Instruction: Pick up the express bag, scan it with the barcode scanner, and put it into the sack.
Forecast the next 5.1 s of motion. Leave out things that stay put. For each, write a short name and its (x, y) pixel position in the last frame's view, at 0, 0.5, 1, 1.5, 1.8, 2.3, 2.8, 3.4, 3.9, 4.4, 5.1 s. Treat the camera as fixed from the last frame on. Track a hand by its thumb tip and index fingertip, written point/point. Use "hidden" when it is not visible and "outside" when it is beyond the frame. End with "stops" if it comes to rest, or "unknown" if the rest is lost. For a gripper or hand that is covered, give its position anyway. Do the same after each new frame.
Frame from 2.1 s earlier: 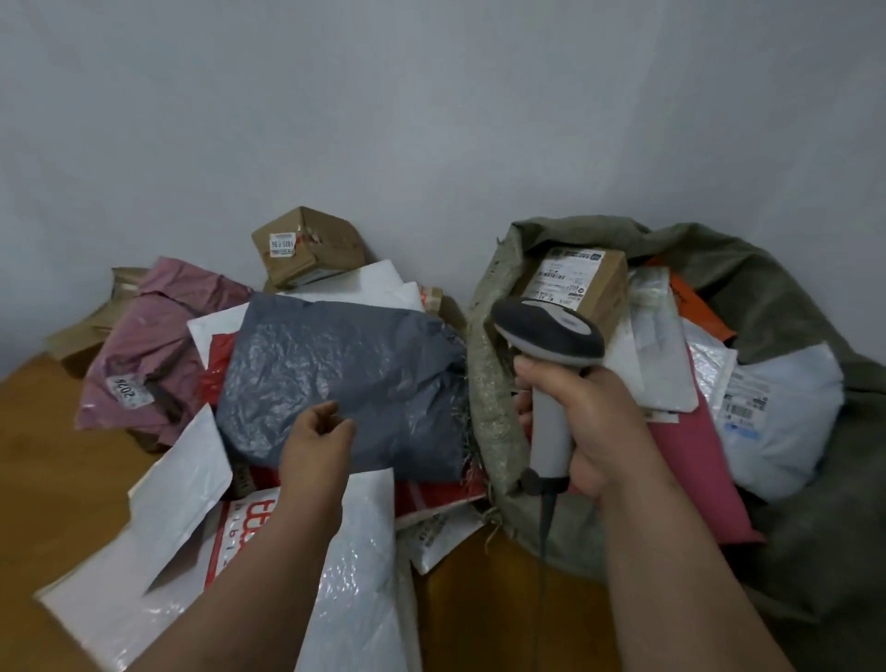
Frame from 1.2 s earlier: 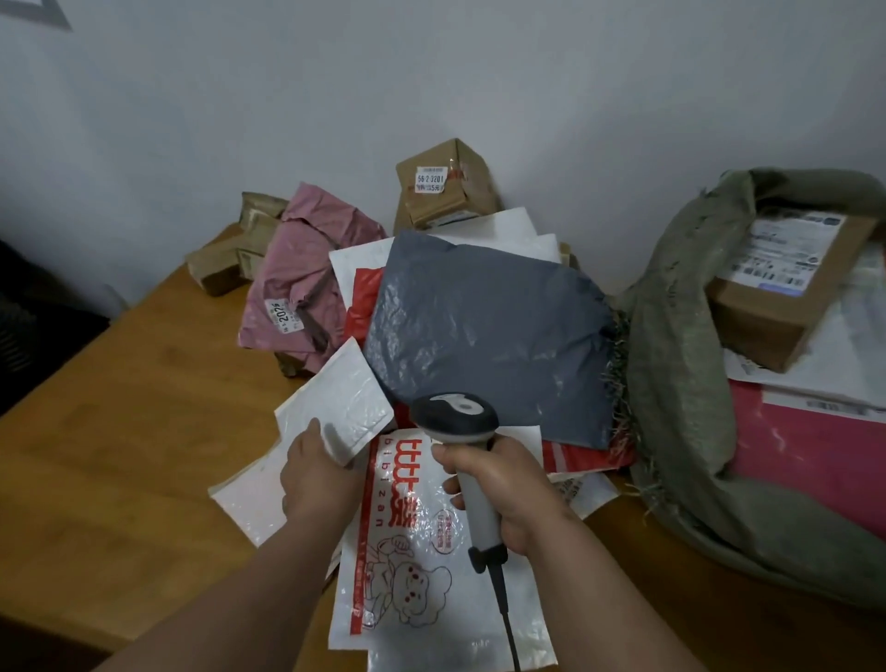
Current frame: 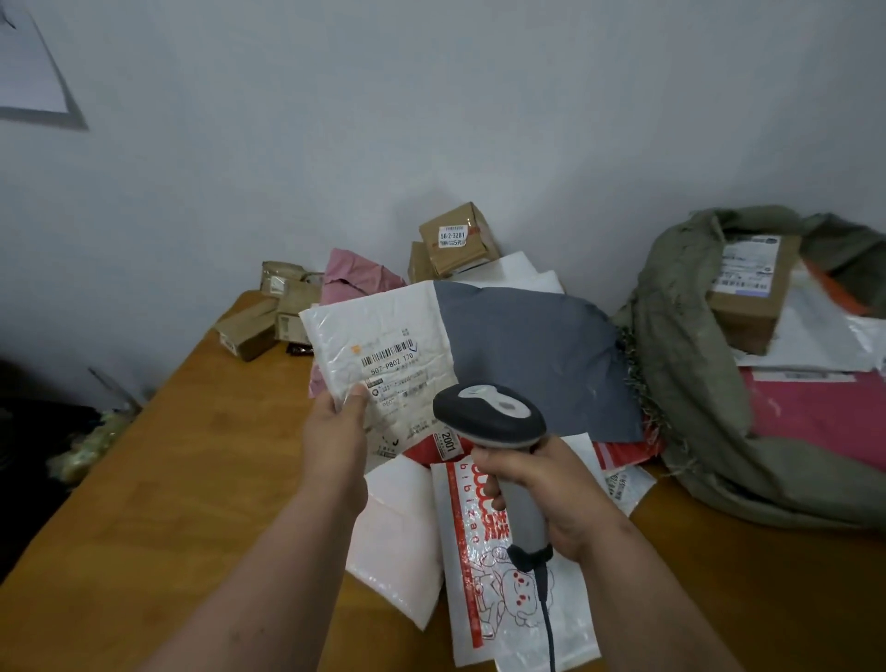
gray and black barcode scanner: (504, 454) (607, 460) (679, 471) (739, 489) (744, 473) outside outside outside (694, 483) (627, 524) (605, 444)
small white padded mailer with orange logo: (385, 367) (457, 389) (509, 403) (536, 411) (558, 403) (707, 405) (849, 301) (843, 308) stops
white mailer with red cartoon print: (508, 547) (508, 547) (508, 547) (508, 547) (508, 547) (508, 547) (508, 547) (508, 547) (508, 547) (521, 539) (433, 392)
left hand: (357, 381)/(363, 373) (440, 401)/(448, 401) (504, 415)/(511, 418) (547, 428)/(554, 430) (565, 417)/(572, 420) (721, 392)/(711, 378) outside/(861, 293) (765, 329)/(780, 307) (533, 488)/(508, 471) (491, 550)/(452, 551) (430, 420)/(405, 398)
right hand: (469, 455)/(469, 433) (570, 469)/(563, 458) (640, 476)/(633, 463) (718, 502)/(682, 484) (701, 471)/(699, 455) (845, 458)/(841, 450) outside outside (665, 488)/(658, 477) (598, 517)/(601, 510) (575, 436)/(578, 432)

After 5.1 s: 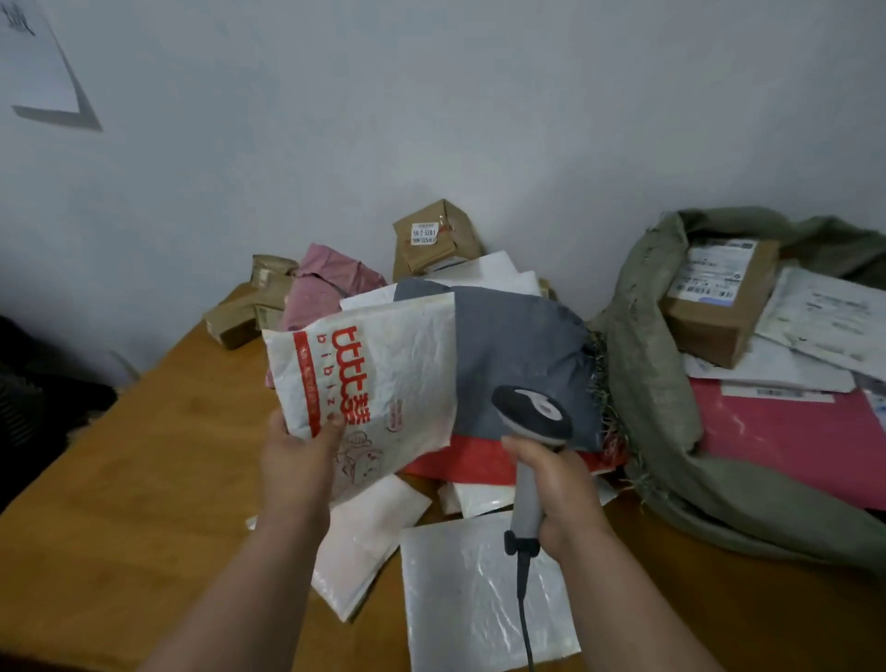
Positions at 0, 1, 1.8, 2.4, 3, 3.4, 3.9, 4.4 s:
gray and black barcode scanner: (530, 450) (502, 395) (438, 411) (428, 411) (489, 398) (623, 427) (856, 488) outside
white mailer with red cartoon print: (371, 388) (355, 408) (335, 394) (343, 396) (394, 390) (498, 381) (729, 401) outside
left hand: (345, 414)/(324, 391) (277, 404)/(256, 391) (291, 409)/(285, 398) (299, 416)/(287, 403) (339, 412)/(328, 398) (440, 403)/(435, 382) (642, 397)/(640, 328) (818, 336)/(823, 263)
right hand: (496, 440)/(509, 436) (413, 445)/(418, 421) (389, 409)/(408, 400) (388, 404)/(395, 401) (447, 391)/(457, 385) (576, 417)/(588, 405) (797, 463)/(809, 470) outside

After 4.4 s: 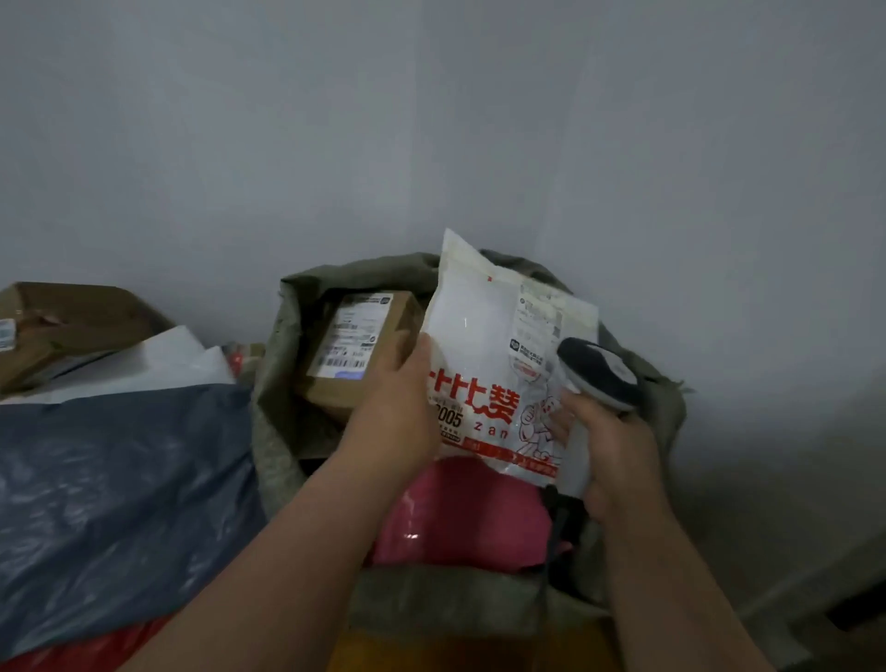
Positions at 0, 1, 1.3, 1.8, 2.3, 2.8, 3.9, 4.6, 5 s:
gray and black barcode scanner: (588, 413) (545, 376) (552, 390) (360, 555) outside outside outside outside outside
white mailer with red cartoon print: (505, 363) (471, 348) (478, 350) (479, 363) stops
left hand: (435, 400)/(423, 320) (491, 384)/(475, 330) (466, 376)/(478, 318) (226, 500)/(230, 441) outside outside outside outside outside
right hand: (552, 397)/(560, 388) (517, 366)/(516, 363) (520, 379)/(519, 378) (304, 554)/(323, 539) outside outside outside outside outside

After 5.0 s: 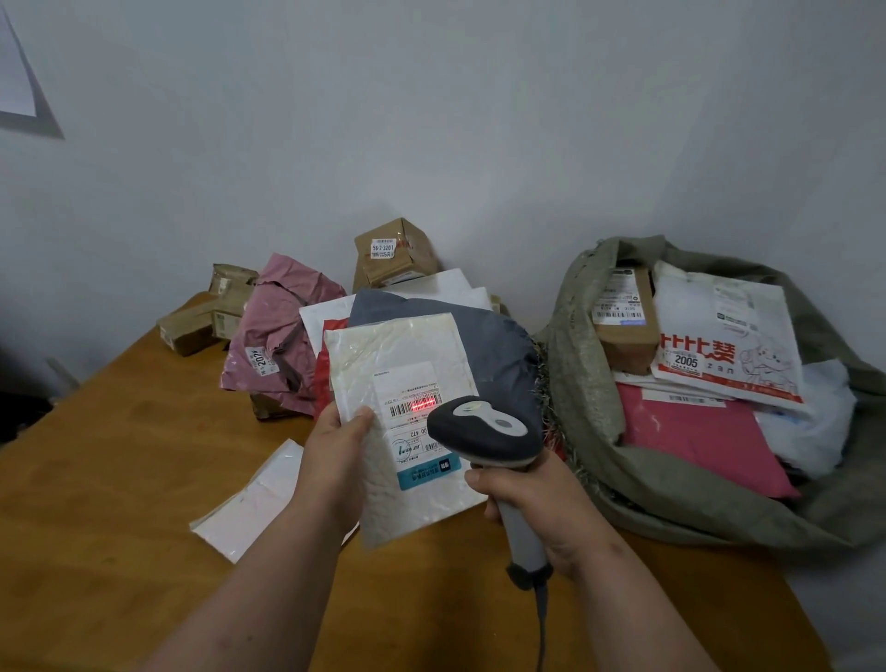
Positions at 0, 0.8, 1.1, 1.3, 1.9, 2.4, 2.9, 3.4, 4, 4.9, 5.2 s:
gray and black barcode scanner: (498, 464) (557, 492) (564, 495) (566, 498) (682, 463) (807, 411) (784, 370) (761, 391) (691, 387) (393, 476) (387, 478)
white bubble mailer with teal label: (404, 424) (439, 418) (442, 418) (446, 419) (565, 408) (693, 368) stops
pinkish white padded mailer: (253, 503) (253, 503) (253, 503) (253, 503) (253, 503) (253, 503) (253, 503) (253, 503) (253, 503) (253, 503) (281, 515)
green woven sack: (717, 395) (717, 395) (717, 395) (717, 395) (717, 395) (712, 399) (713, 388) (693, 391) (660, 397) stops
left hand: (367, 405)/(368, 395) (407, 399)/(408, 389) (411, 400)/(413, 389) (414, 397)/(417, 388) (539, 376)/(544, 374) (634, 438)/(589, 439) (659, 341)/(646, 335) (650, 331)/(632, 312) (506, 386)/(470, 376) (341, 531)/(303, 488) (331, 557)/(311, 499)
right hand: (461, 475)/(456, 457) (524, 501)/(524, 497) (527, 504)/(531, 501) (529, 503)/(537, 504) (648, 466)/(634, 450) (770, 406)/(775, 395) (761, 358)/(753, 348) (738, 387)/(733, 381) (657, 379)/(653, 374) (365, 478)/(372, 479) (359, 477)/(368, 481)

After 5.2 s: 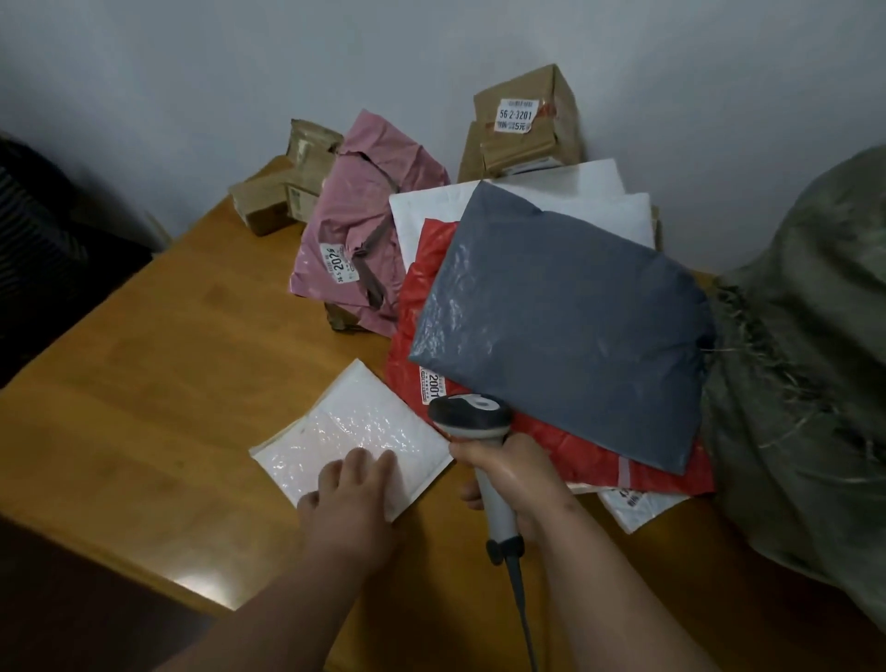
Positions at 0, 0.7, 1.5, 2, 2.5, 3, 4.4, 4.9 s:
gray and black barcode scanner: (483, 456) (406, 449) (485, 513) (572, 527) (688, 546) outside outside (622, 423)
pinkish white padded mailer: (352, 441) (285, 328) (382, 339) (418, 343) (465, 341) (687, 357) outside outside
left hand: (402, 516)/(385, 443) (192, 378)/(193, 354) (322, 420)/(318, 366) (368, 428)/(365, 379) (416, 439)/(425, 377) (639, 418)/(665, 365) (793, 340)/(798, 306) (424, 348)/(424, 317)
right hand: (448, 448)/(457, 450) (356, 435)/(373, 422) (411, 519)/(435, 476) (504, 526)/(507, 507) (607, 520)/(620, 512) outside outside (559, 417)/(562, 396)

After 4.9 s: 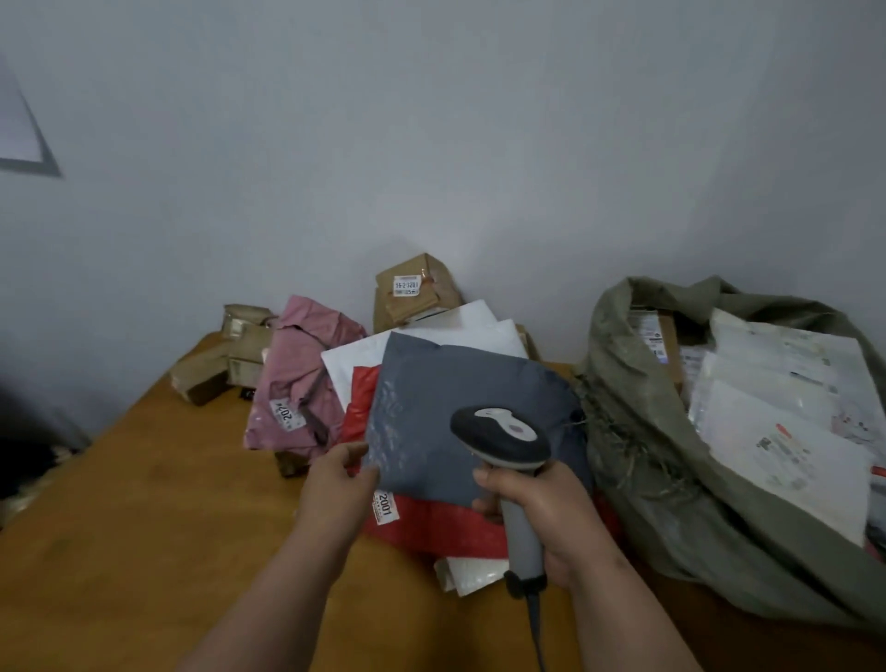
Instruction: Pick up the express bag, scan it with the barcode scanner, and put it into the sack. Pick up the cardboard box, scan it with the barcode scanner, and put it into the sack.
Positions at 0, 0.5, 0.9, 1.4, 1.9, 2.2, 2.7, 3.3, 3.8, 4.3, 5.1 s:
gray and black barcode scanner: (511, 475) (439, 408) (443, 332) (453, 292) (457, 294) (448, 299) (372, 350) (323, 436) (417, 467) (485, 481) (535, 487)
brown cardboard box with red-printed tape: (417, 290) (417, 290) (417, 290) (410, 291) (410, 262) (393, 267) (292, 347) (284, 396) (357, 411) (395, 418) (433, 415)
left hand: (373, 463)/(369, 440) (331, 420)/(328, 407) (377, 342)/(359, 316) (396, 277)/(370, 259) (376, 265)/(373, 277) (350, 293)/(350, 266) (263, 361)/(300, 362) (192, 396)/(250, 392) (345, 477)/(306, 392) (393, 485)/(338, 397) (428, 486)/(374, 392)
right hand: (471, 480)/(474, 470) (408, 406)/(414, 400) (420, 318)/(427, 319) (433, 278)/(442, 278) (443, 279)/(444, 280) (429, 287)/(436, 279) (330, 349)/(349, 336) (265, 433)/(301, 401) (368, 468)/(374, 448) (437, 480)/(436, 447) (484, 480)/(492, 435)

